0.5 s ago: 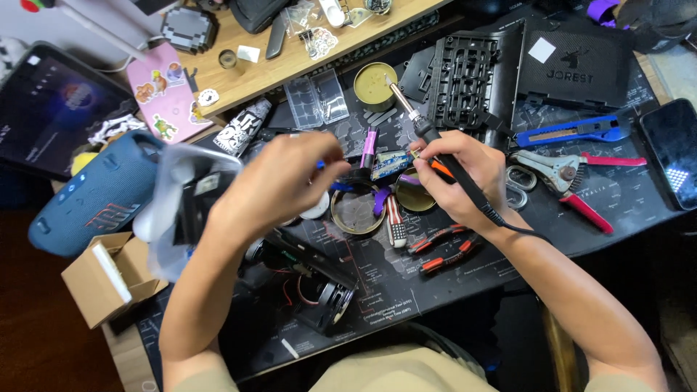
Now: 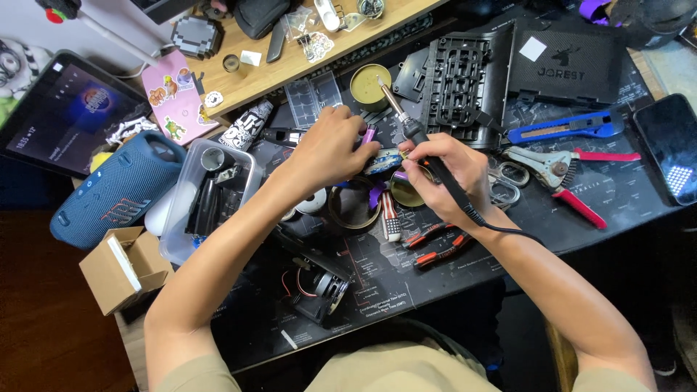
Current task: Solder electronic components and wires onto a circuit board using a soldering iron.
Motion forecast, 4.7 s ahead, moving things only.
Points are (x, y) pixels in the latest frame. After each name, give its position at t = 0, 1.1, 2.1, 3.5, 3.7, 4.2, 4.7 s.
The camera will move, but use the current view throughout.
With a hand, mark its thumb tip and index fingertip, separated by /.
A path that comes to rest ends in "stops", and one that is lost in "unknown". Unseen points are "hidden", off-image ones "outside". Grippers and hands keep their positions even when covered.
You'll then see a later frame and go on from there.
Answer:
black and orange soldering iron: (428, 156) (426, 137) (429, 141) (410, 160) (410, 156) (416, 157) (422, 159)
small blue circuit board with wires: (384, 162) (394, 150) (400, 151) (390, 157) (391, 159) (393, 160) (398, 163)
purple cylindrical battery: (368, 136) hidden (370, 156) hidden hidden hidden hidden
left hand: (373, 145)/(360, 135) (377, 166)/(385, 144) (371, 157)/(386, 149) (372, 170)/(382, 151) (374, 171)/(382, 154) (373, 170)/(390, 154) (377, 168)/(390, 156)

